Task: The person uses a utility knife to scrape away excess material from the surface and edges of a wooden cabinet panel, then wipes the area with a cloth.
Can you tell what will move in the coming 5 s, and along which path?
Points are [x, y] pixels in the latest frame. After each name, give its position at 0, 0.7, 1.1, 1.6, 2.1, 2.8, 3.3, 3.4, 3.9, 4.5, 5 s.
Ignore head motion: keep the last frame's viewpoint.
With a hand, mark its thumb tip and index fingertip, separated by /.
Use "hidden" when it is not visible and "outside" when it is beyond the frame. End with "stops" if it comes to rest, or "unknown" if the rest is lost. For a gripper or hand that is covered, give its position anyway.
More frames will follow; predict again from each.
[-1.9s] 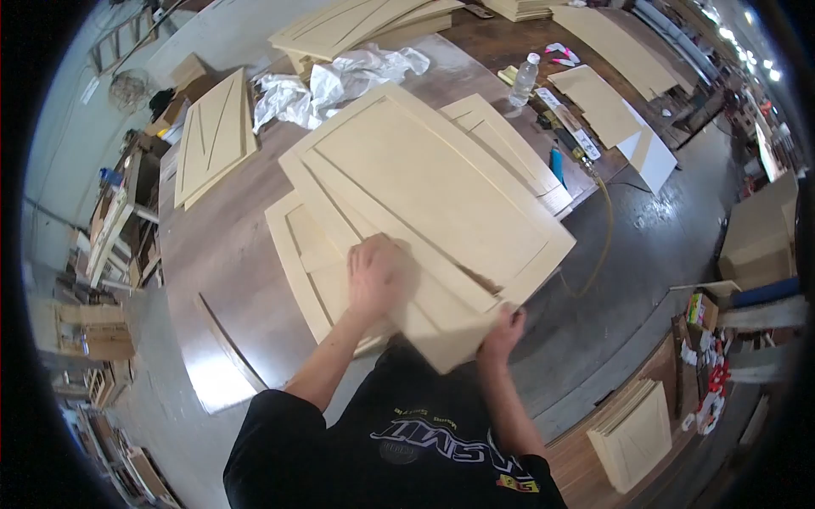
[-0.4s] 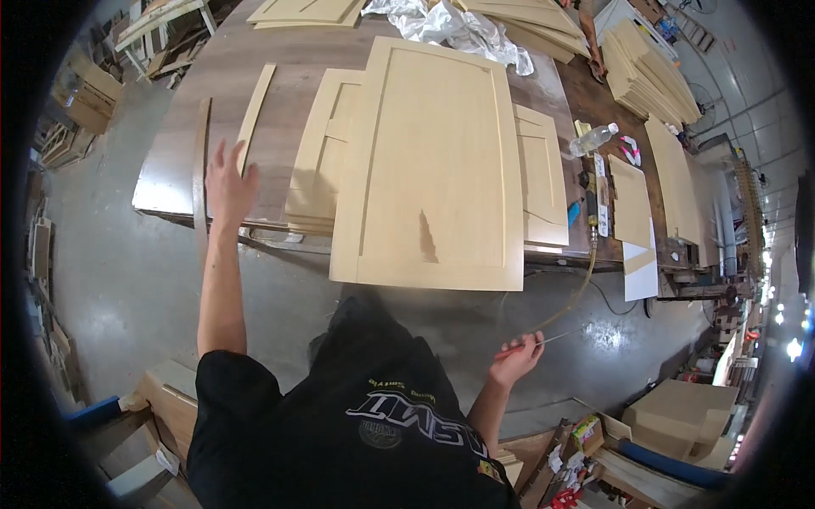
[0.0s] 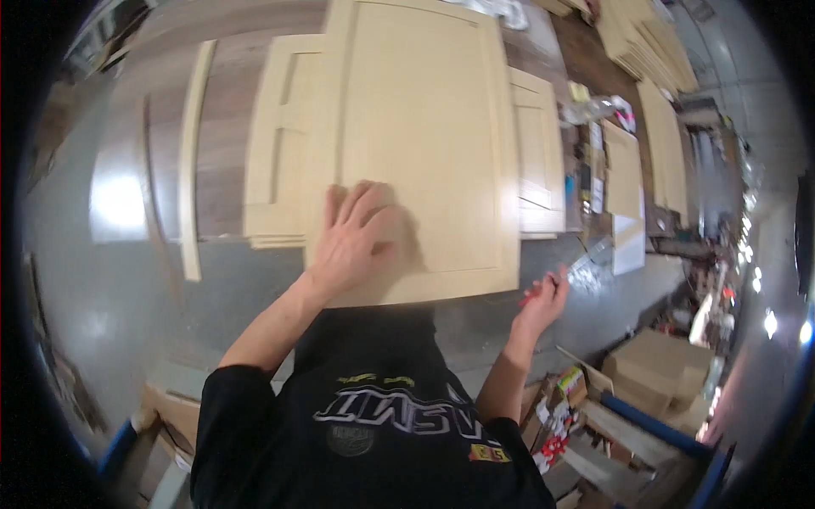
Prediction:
beige cabinet door panel with brown patch: [418, 146] [413, 154] [400, 157] [356, 184] [341, 188] [363, 158] [365, 140] [363, 140] [370, 144] [364, 154] [361, 153]
red-handled screwdriver: [540, 286] [571, 166] [563, 156] stops
blue utility knife: [569, 188] [569, 188] [569, 188] [601, 180] [508, 123] [374, 97] [381, 106] [381, 108] [379, 108] [378, 104] [370, 114]
left hand: [385, 244]/[393, 209] [335, 260]/[323, 235] [392, 279]/[361, 283] [260, 302]/[242, 282] [199, 187]/[193, 191] [258, 108]/[240, 105] [250, 119]/[234, 111] [247, 109]/[233, 111] [244, 109]/[230, 99] [248, 115]/[226, 104] [245, 137]/[221, 132]
right hand: [549, 277]/[562, 266] [565, 166]/[569, 158] [553, 184]/[562, 167] [598, 173]/[588, 163] [515, 115]/[507, 102] [393, 120]/[395, 115] [395, 129]/[397, 121] [393, 131]/[397, 123] [390, 124]/[392, 120] [388, 122]/[390, 116] [381, 135]/[384, 129]

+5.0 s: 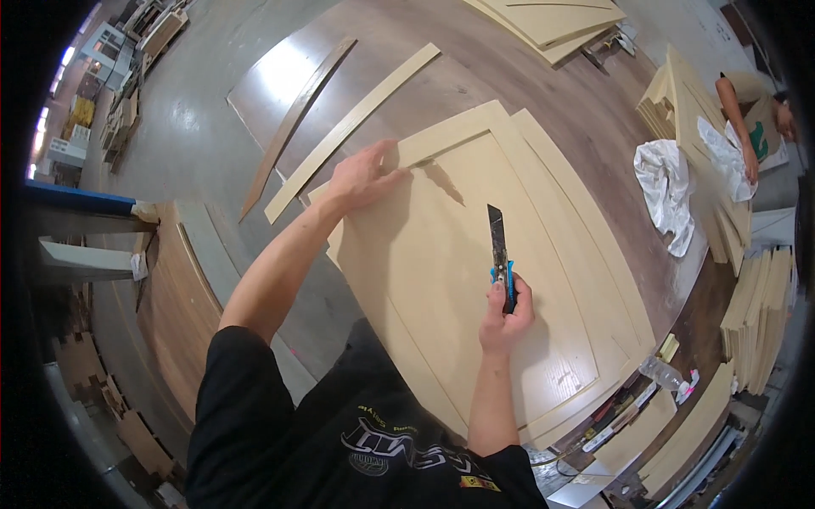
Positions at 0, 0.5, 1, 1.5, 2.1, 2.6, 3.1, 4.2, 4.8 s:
beige cabinet door panel with brown patch: [474, 267] [462, 269] [492, 279] [489, 338] [483, 313] [487, 307] [497, 305] [485, 271] [488, 272]
blue utility knife: [502, 261] [562, 286] [605, 303] [625, 342] [457, 412] [539, 401] [521, 372] [535, 336] [543, 331]
left hand: [404, 171]/[392, 143] [398, 160]/[392, 131] [398, 360]/[410, 369] [404, 350]/[416, 343] [469, 164]/[449, 164] [543, 245]/[563, 222] [562, 248]/[580, 227] [550, 212]/[565, 192] [550, 211]/[566, 191]
right hand: [496, 280]/[503, 274] [533, 282]/[549, 281] [591, 316]/[607, 306] [614, 341]/[611, 347] [441, 399]/[447, 391] [523, 400]/[537, 391] [499, 384]/[517, 378] [517, 349]/[527, 345] [521, 345]/[530, 342]

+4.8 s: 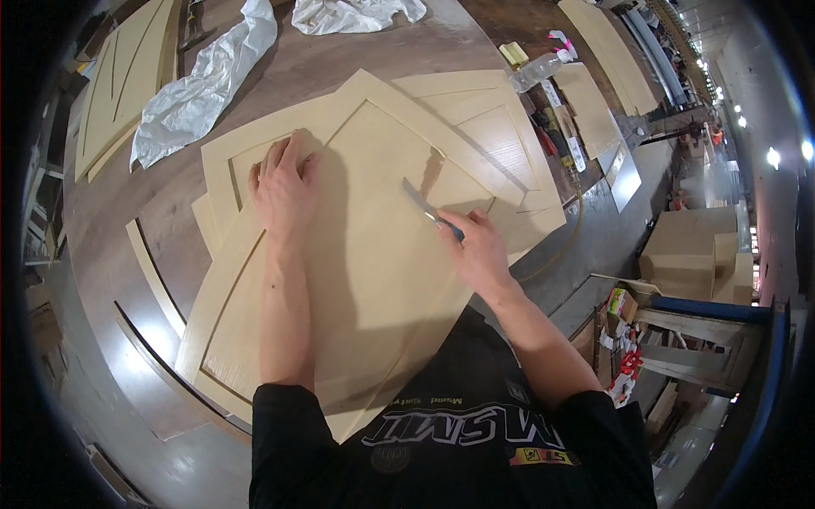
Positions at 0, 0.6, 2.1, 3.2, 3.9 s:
beige cabinet door panel with brown patch: [350, 257] [349, 255] [332, 252] [372, 223] [366, 241]
blue utility knife: [433, 213] [433, 202] [437, 201] [562, 149] [559, 168]
left hand: [311, 158]/[296, 133] [304, 157]/[290, 132] [303, 155]/[291, 133] [295, 157]/[284, 133] [485, 221]/[478, 206]
right hand: [443, 230]/[444, 217] [440, 210]/[443, 199] [444, 212]/[447, 200] [552, 162]/[557, 152] [532, 55]/[543, 47]

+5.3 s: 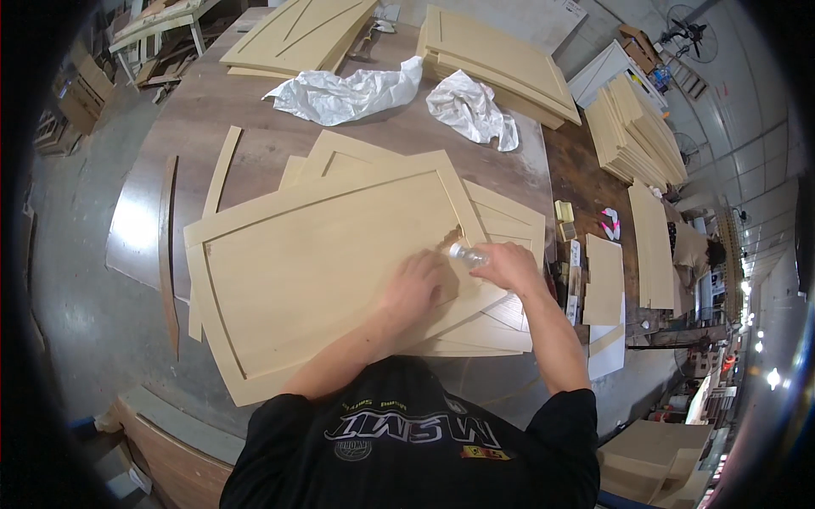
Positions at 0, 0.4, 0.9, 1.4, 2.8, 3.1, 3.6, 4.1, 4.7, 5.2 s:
beige cabinet door panel with brown patch: [341, 270] [338, 267] [341, 270] [359, 263] [388, 260] [395, 257] [382, 256] [369, 259] [370, 253] [371, 251]
blue utility knife: [548, 304] [548, 304] [548, 304] [548, 304] [548, 304] [545, 303] [542, 302] [509, 303] [429, 270] [442, 259]
clear plastic bottle: [484, 263] [481, 269] [486, 274] [486, 277] [584, 257] [572, 241] stops
left hand: [436, 288]/[440, 274] [436, 286]/[434, 257] [438, 289]/[436, 256] [445, 255]/[452, 229] [439, 260]/[448, 234] [438, 262]/[447, 237] [438, 259]/[439, 244] [365, 178]/[365, 170] [398, 169]/[396, 154] [401, 167]/[396, 154]
right hand: [474, 273]/[477, 250] [464, 274]/[471, 258] [468, 270]/[473, 260] [468, 271]/[475, 263] [583, 250]/[592, 252] [568, 234]/[584, 237] [534, 312]/[542, 300] [503, 307]/[499, 305] [431, 289]/[437, 277] [442, 279]/[449, 272]

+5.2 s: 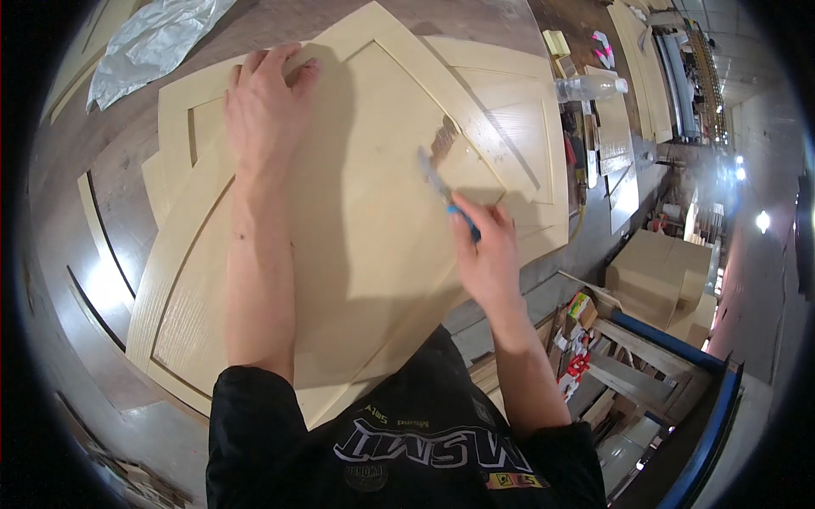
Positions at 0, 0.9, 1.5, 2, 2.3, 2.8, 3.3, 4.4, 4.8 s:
blue utility knife: [450, 197] [450, 192] [455, 197] [444, 200] [454, 175] [458, 192] [454, 193] [461, 180] [457, 155]
left hand: [310, 64]/[292, 47] [310, 65]/[295, 47] [312, 64]/[297, 47] [294, 66]/[283, 49] [302, 68]/[291, 52] [303, 68]/[296, 52] [296, 71]/[292, 53] stops
right hand: [454, 218]/[457, 198] [457, 219]/[460, 200] [462, 212]/[464, 192] [452, 211]/[452, 193] [461, 186]/[463, 170] [464, 205]/[467, 187] [463, 208]/[464, 191] [468, 191]/[471, 172] [464, 169]/[466, 153]

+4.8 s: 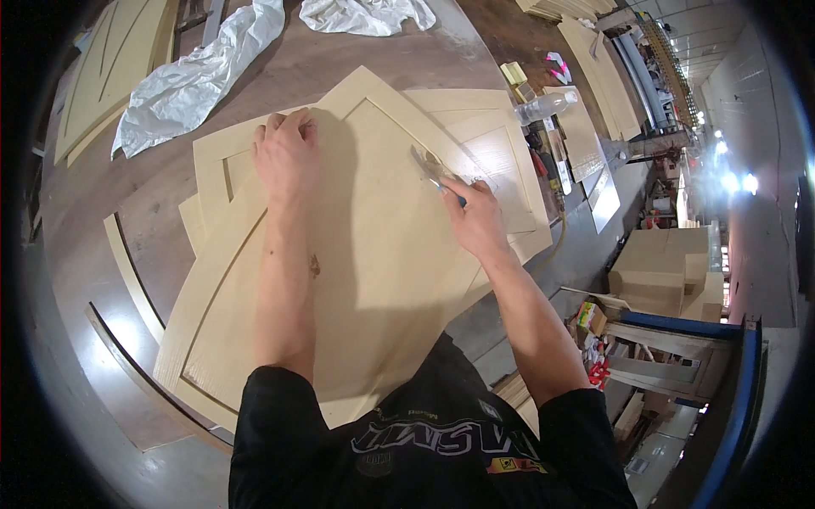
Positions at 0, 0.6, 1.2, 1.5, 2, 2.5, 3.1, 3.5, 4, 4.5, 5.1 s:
blue utility knife: [438, 179] [446, 187] [448, 188] [445, 187] [448, 212] [447, 189] [452, 206] [440, 203] [453, 205] [443, 204] [447, 194]
right hand: [447, 193]/[448, 181] [458, 206]/[457, 193] [460, 206]/[459, 192] [456, 203]/[455, 187] [455, 224]/[455, 210] [459, 203]/[457, 190] [459, 218]/[458, 205] [448, 214]/[448, 197] [462, 216]/[463, 201] [453, 216]/[454, 205] [452, 203]/[454, 189]

